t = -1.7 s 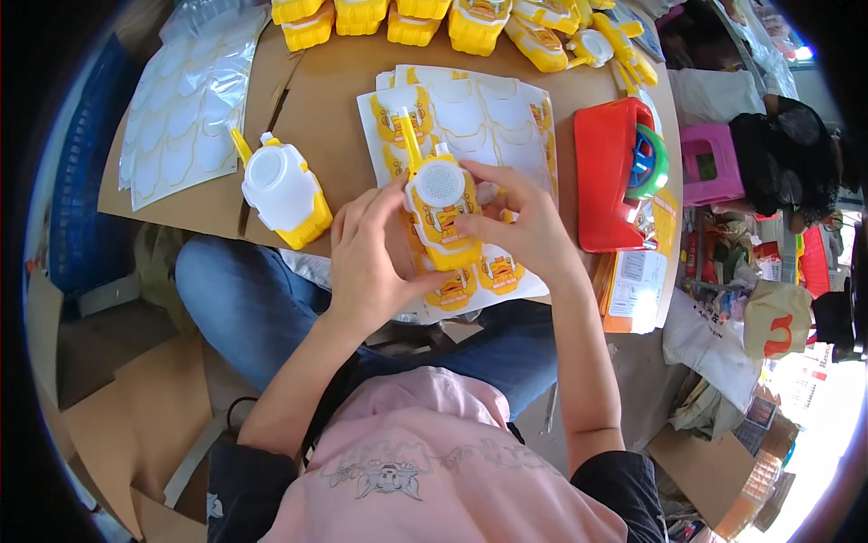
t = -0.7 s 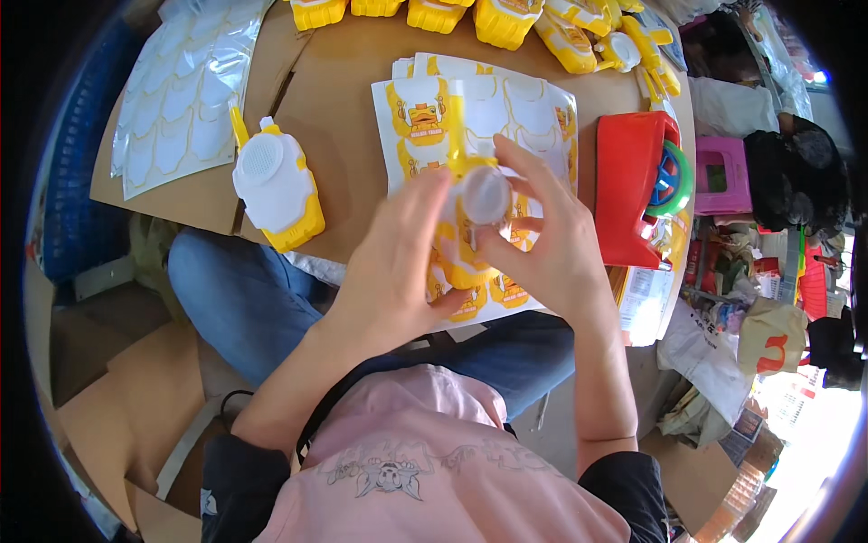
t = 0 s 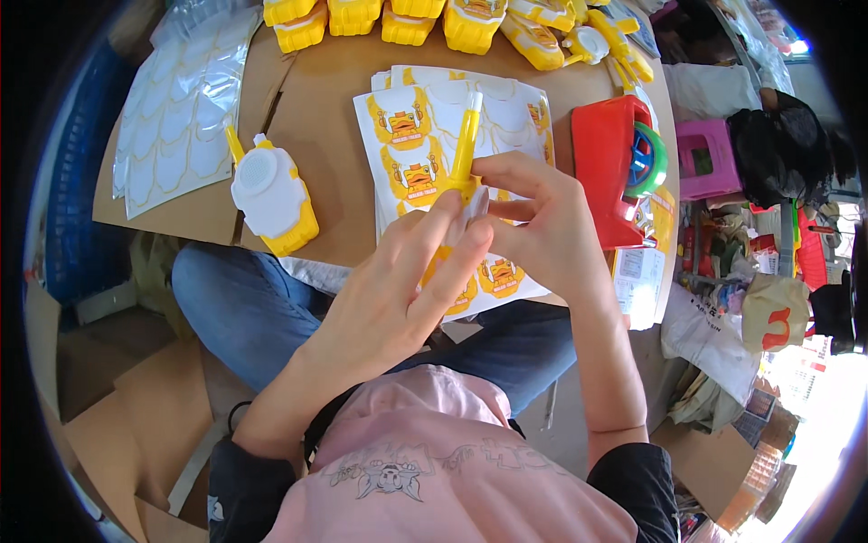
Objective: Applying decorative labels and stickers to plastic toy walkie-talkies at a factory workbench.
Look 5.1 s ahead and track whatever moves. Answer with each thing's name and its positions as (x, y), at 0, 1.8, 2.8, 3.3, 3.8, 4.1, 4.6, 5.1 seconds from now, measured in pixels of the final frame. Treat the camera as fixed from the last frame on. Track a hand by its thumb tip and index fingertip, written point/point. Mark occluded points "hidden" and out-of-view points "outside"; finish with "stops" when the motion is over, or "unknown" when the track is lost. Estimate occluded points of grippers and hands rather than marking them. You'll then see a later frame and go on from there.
yellow and white toy walkie-talkie: (458, 224) (707, 176) (612, 67) (559, 52) stops
yellow and white toy walkie-talkie: (273, 198) (273, 198) (273, 198) (273, 198) (273, 198) (273, 198) (285, 200) (333, 183)
yellow and white toy walkie-talkie: (545, 11) (545, 11) (515, 9) (515, 9) (525, 22) stops
yellow and white toy walkie-talkie: (534, 42) (534, 42) (517, 55) (521, 55) (528, 53) stops
left hand: (434, 289)/(482, 224) (563, 77)/(548, 3) (488, 58)/(533, 54) (488, 62)/(529, 53) (541, 30)/(585, 5) (263, 11)/outside (306, 265)/(299, 145) (472, 212)/(498, 132)
right hand: (472, 214)/(470, 169) (708, 187)/(708, 161) (609, 49)/(594, 51) (552, 47)/(564, 47) (564, 23)/(571, 25) (556, 9)/outside (487, 266)/(507, 196) (500, 207)/(513, 166)

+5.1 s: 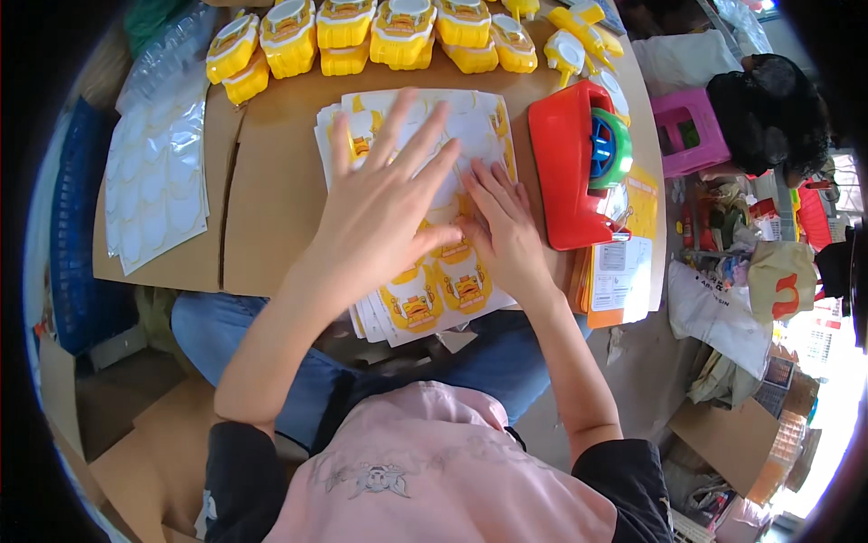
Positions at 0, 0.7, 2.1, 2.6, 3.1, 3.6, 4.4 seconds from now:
yellow and white toy walkie-talkie: (297, 222) (357, 195) (357, 195) (357, 195) (376, 212) (419, 251) (431, 250)
yellow duck sticker: (451, 232) (451, 232) (454, 253) (475, 236) (510, 214) (425, 275) (436, 265)
left hand: (435, 229)/(447, 146) (426, 191)/(443, 181) (430, 269)/(439, 177) (433, 274)/(476, 157) (381, 283)/(327, 155) (437, 311)/(346, 209) (442, 317)/(362, 219)
right hand: (467, 219)/(474, 175) (472, 219)/(467, 201) (468, 261)/(476, 238) (497, 235)/(501, 228) (534, 230)/(542, 219) (447, 269)/(455, 269) (457, 261)/(467, 260)

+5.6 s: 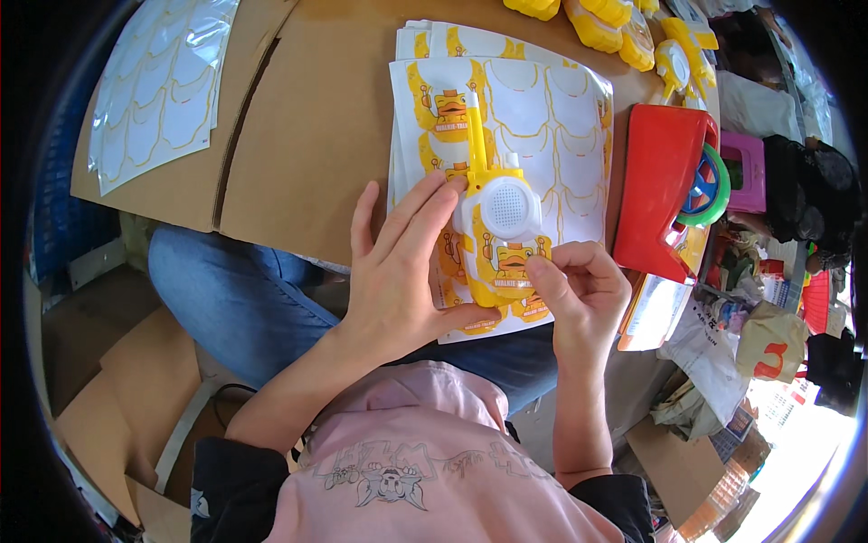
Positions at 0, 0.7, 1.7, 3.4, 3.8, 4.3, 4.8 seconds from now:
left hand: (492, 313)/(447, 183) (491, 311)/(460, 238) (493, 312)/(447, 245) (495, 312)/(473, 222) stops

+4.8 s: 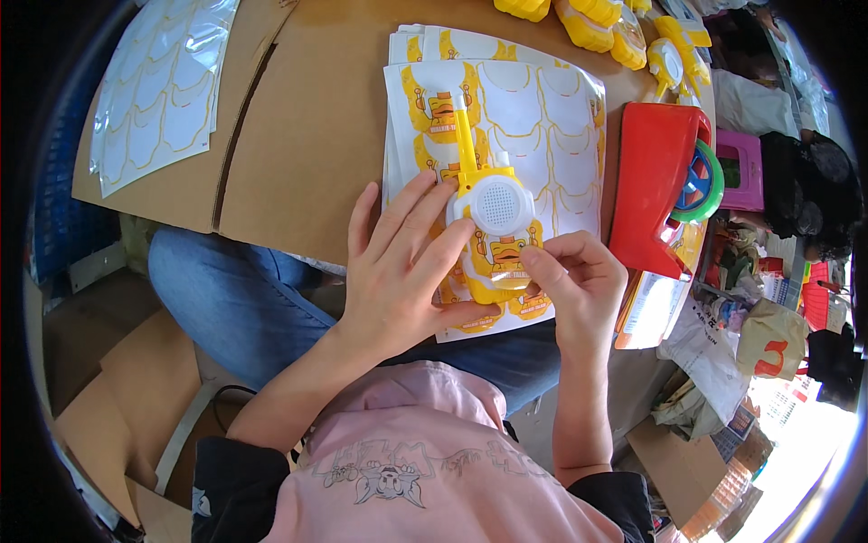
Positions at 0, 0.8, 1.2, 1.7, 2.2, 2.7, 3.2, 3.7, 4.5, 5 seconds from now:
left hand: (490, 305)/(467, 224) (488, 307)/(465, 230) (490, 307)/(482, 240) (492, 307)/(481, 237) unknown
right hand: (524, 255)/(534, 253) (525, 257)/(535, 252) (524, 256)/(534, 252) (524, 248)/(534, 251) (524, 246)/(532, 252) (524, 240)/(530, 247) (519, 243)/(533, 247) (473, 266)/(542, 223) (508, 229)/(521, 186) (480, 235)/(521, 192)

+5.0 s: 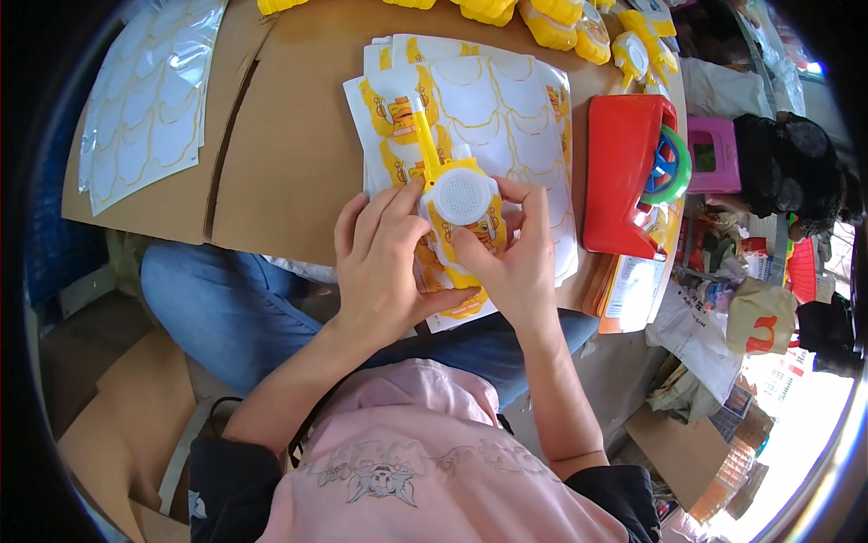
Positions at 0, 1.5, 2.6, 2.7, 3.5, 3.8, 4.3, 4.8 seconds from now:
yellow and white toy walkie-talkie: (464, 223) (459, 222) (465, 223) (463, 223) (473, 227) (660, 113) (591, 30) (591, 30)
yellow duck sticker: (476, 239) (462, 243) (464, 234) (463, 234) (465, 243) (610, 129) (571, 23) (571, 23)
white sheet of duck stickers: (465, 183) (465, 183) (465, 183) (465, 183) (465, 183) (481, 192) (462, 185) (468, 197)
left hand: (470, 283)/(424, 219) (466, 288)/(422, 196) (460, 283)/(424, 196) (460, 282)/(424, 196) (472, 293)/(427, 189) (499, 273)/(469, 128) (424, 205)/(442, 148) (394, 177)/(412, 131)
right hand: (456, 231)/(494, 188) (485, 184)/(478, 182) (477, 261)/(484, 183) (471, 262)/(484, 183) (509, 217)/(491, 174) (660, 126)/(650, 84) (605, 19)/(598, 16) (625, 62)/(626, 31)

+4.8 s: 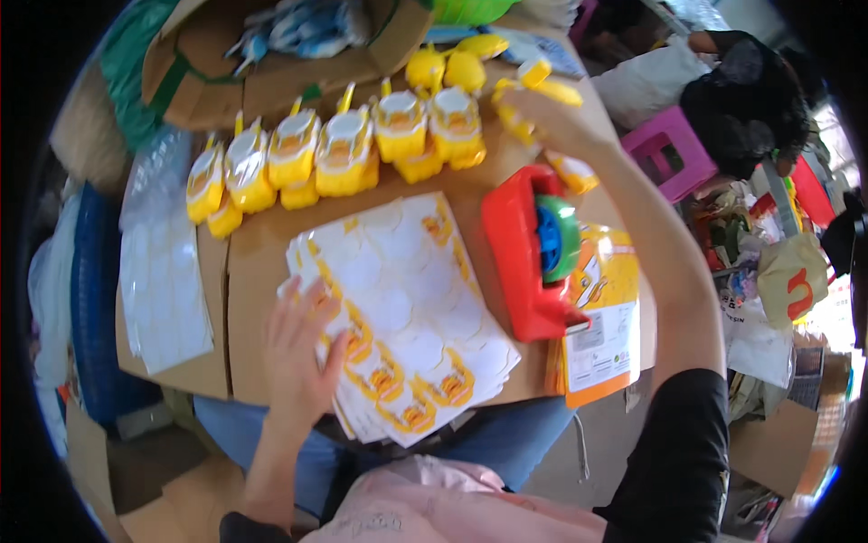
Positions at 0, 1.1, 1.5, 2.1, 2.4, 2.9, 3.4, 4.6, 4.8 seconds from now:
yellow and white toy walkie-talkie: (519, 119) (398, 283) (398, 283) (398, 283) (398, 283) (398, 283) (398, 283) (380, 356) (380, 355)
yellow duck sticker: (449, 383) (449, 383) (449, 383) (449, 383) (449, 383) (428, 406) (475, 298) (401, 372) (404, 370)
white sheet of duck stickers: (404, 333) (392, 337) (393, 335) (393, 340) (395, 342) (399, 346) (393, 349) hidden hidden
left hand: (337, 338)/(332, 305) (428, 365)/(434, 327) (421, 351)/(434, 321) (434, 396)/(432, 321) (437, 402)/(426, 321) (430, 408)/(426, 332) (419, 434)/(416, 344) (417, 408)/(321, 328) (418, 408)/(323, 329)
right hand: (519, 131)/(502, 103) (458, 351)/(459, 323) (457, 338)/(453, 321) (462, 370)/(474, 329) (456, 396)/(478, 349) (454, 409)/(463, 405) (501, 355)/(509, 323) (420, 370)/(426, 361) (421, 368)/(427, 360)

